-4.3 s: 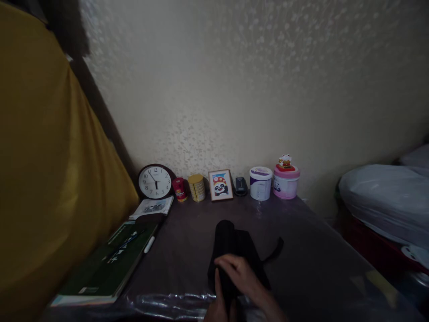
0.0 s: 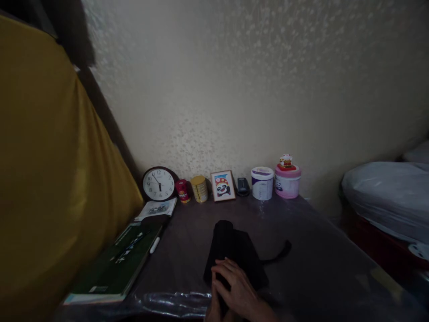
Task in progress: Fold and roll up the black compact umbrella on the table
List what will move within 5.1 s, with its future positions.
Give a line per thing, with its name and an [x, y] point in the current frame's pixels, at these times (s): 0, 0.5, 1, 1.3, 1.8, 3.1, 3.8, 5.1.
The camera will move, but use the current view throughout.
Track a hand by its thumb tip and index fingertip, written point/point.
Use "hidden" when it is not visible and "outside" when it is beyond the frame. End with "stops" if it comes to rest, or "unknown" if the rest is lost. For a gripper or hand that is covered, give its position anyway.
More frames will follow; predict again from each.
black compact umbrella: [227, 255] [224, 252] [224, 257] [226, 260] [226, 261] [221, 260] stops
right hand: [217, 281]/[212, 272] [223, 260]/[216, 259] [226, 225]/[222, 220] [252, 233]/[248, 231] [245, 249]/[240, 246] [227, 232]/[223, 224] [217, 246]/[213, 235] [247, 253]/[244, 244]

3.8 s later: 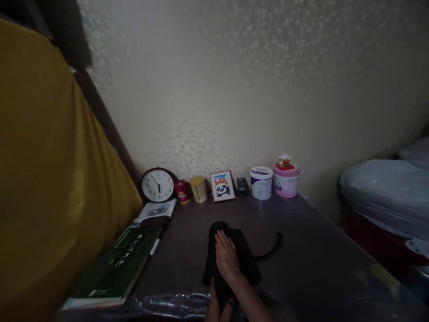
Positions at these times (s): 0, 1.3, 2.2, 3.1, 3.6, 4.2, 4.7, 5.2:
left hand: [230, 297]/[212, 278] [229, 295]/[212, 273] [228, 294]/[211, 275] [228, 293]/[211, 275] [228, 294]/[211, 276] [228, 295]/[213, 277] [227, 309]/[216, 278] [223, 265]/[225, 255]
right hand: [218, 246]/[213, 235] [248, 252]/[244, 243] [232, 247]/[229, 239] [224, 230]/[223, 224] [216, 237]/[219, 227] [211, 254]/[215, 240] [215, 284]/[206, 274] [214, 300]/[204, 288]

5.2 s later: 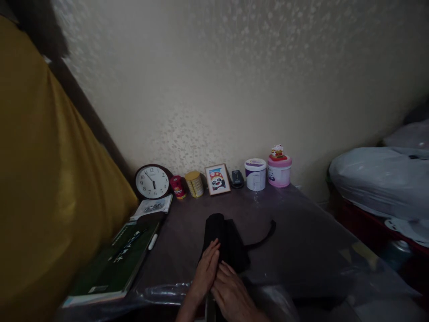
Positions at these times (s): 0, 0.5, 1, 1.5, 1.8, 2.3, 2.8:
left hand: [220, 253]/[222, 244] [227, 266]/[218, 245] [225, 266]/[215, 245] [224, 274]/[213, 246] [223, 278]/[212, 247] [222, 278]/[211, 249] [223, 272]/[212, 247]
right hand: [212, 285]/[202, 275] [245, 234]/[240, 232] [234, 242]/[228, 236] [228, 233]/[223, 225] [224, 228]/[221, 223] [217, 228]/[212, 221] [216, 254]/[216, 235]

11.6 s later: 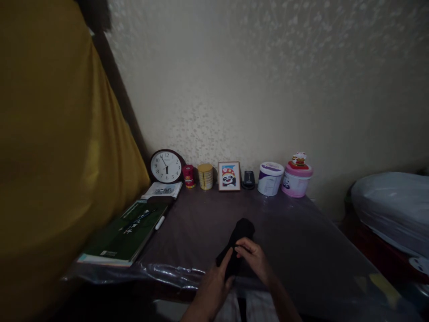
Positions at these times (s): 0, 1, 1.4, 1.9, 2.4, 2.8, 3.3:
black compact umbrella: [235, 247] [234, 251] [233, 253] [233, 253] [234, 252] [229, 248] [220, 245]
left hand: [230, 278]/[230, 249] [228, 280]/[220, 251] [223, 290]/[220, 254] [213, 285]/[223, 255] [218, 286]/[218, 251] [216, 279]/[210, 249] [204, 261]/[196, 246]
right hand: [236, 247]/[235, 248] [241, 246]/[229, 245] [242, 240]/[233, 236] [226, 244]/[220, 240] [268, 241]/[263, 238] [266, 245]/[262, 242] [267, 245]/[262, 242]

